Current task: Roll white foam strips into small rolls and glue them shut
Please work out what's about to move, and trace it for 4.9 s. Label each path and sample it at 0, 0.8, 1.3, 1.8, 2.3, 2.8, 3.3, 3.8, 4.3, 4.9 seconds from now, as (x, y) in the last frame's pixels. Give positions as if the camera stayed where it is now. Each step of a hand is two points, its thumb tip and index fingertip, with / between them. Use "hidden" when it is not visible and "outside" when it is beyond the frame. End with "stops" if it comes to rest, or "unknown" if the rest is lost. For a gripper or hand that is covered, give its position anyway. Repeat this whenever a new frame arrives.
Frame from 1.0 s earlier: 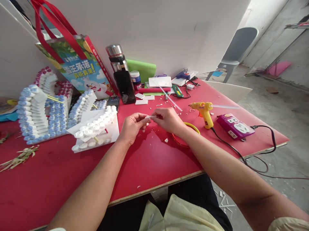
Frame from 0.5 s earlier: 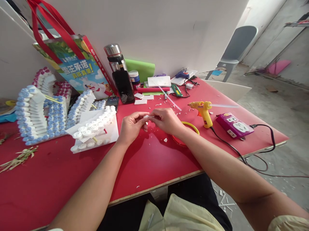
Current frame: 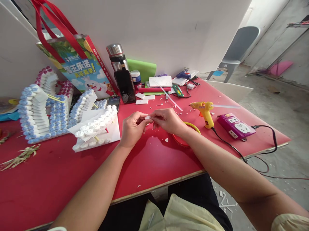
right hand: (152, 119)/(149, 122) (152, 118)/(152, 121) (149, 111)/(152, 118) (151, 117)/(153, 119) (151, 117)/(152, 119) (154, 118)/(152, 120) (156, 120)/(150, 120) (156, 119)/(150, 119) (154, 112)/(153, 115) (154, 114)/(148, 111)

